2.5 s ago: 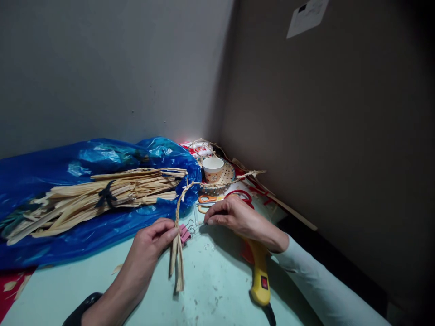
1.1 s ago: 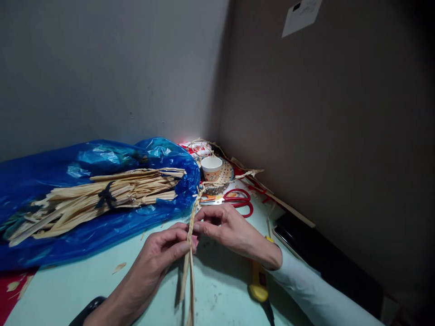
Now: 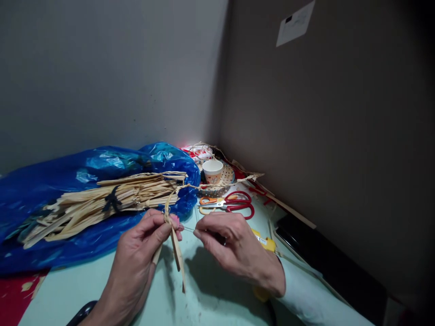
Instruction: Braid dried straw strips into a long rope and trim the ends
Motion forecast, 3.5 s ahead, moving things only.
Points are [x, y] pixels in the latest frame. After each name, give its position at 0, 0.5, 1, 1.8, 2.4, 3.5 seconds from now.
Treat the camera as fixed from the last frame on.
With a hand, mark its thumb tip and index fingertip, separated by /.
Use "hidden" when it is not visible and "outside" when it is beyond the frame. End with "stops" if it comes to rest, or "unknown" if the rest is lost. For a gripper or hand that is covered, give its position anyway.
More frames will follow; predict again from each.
braided straw rope: [170, 205] [159, 208] [164, 209] [174, 210] [175, 206] [160, 209]
pink binder clips: [175, 222] [173, 221] [181, 229] [191, 242] [189, 236] [174, 226]
thin dark thread: [189, 229] [187, 231] [200, 224] [209, 225] [205, 224] [191, 239]
left hand: [176, 221]/[177, 233] [168, 223]/[166, 213] [174, 229]/[170, 226] [184, 239]/[180, 233] [188, 235]/[181, 231] [170, 227]/[164, 226]
right hand: [200, 234]/[200, 247] [204, 236]/[196, 242] [216, 219]/[213, 228] [218, 214]/[217, 219] [211, 216]/[210, 221] [247, 214]/[239, 213]

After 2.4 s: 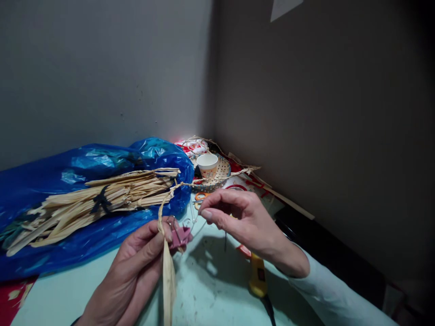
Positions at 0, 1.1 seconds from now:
braided straw rope: [163, 205] [146, 209]
pink binder clips: [179, 236] [161, 227]
red-handled scissors: [231, 190] [226, 199]
thin dark thread: [195, 223] [181, 239]
left hand: [177, 236]/[171, 231] [156, 228]/[151, 226]
right hand: [202, 214]/[202, 219] [244, 208]/[236, 207]

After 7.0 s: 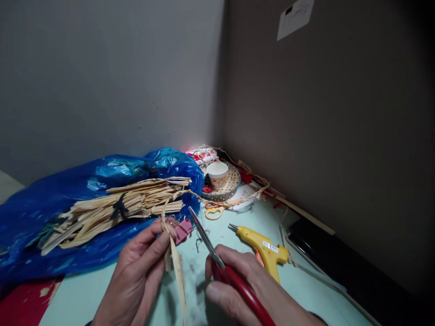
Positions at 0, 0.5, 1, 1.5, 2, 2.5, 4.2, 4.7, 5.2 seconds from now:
braided straw rope: [165, 212] [178, 215] [147, 213] [155, 211] [186, 215] [181, 216] [135, 200] [159, 206] [163, 207]
pink binder clips: [180, 230] [195, 245] [165, 227] [174, 224] [183, 242] [194, 263] [141, 230] [169, 241] [172, 244]
red-handled scissors: [226, 270] [222, 268] [240, 259] [243, 231] [228, 261] [233, 270] hidden [218, 293] [218, 295]
thin dark thread: [198, 243] hidden hidden hidden hidden hidden [156, 249] [184, 252] [188, 250]
left hand: [177, 231]/[176, 227] [189, 242]/[189, 241] [167, 232]/[159, 222] [171, 229]/[165, 226] [192, 243]/[194, 256] [191, 247]/[193, 260] [145, 218]/[143, 215] [169, 229]/[168, 220] [169, 231]/[172, 226]
right hand: [206, 284]/[213, 286] [205, 285]/[216, 285] [217, 267]/[221, 286] [228, 244]/[234, 260] [212, 266]/[234, 282] [216, 281]/[242, 301] unknown

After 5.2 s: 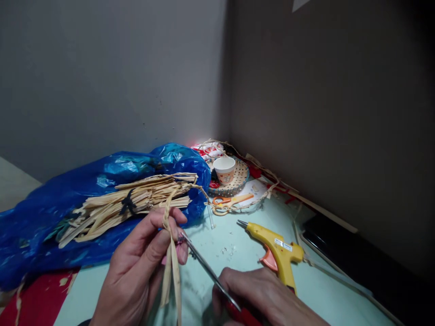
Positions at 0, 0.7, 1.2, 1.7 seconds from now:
pink binder clips: [178, 241] [183, 242] [183, 244] [187, 246]
left hand: [175, 228]/[178, 223] [180, 229]/[177, 232] [182, 231]/[178, 240] [185, 235]/[180, 240]
right hand: [215, 319]/[233, 325] [215, 302]/[218, 315] unknown

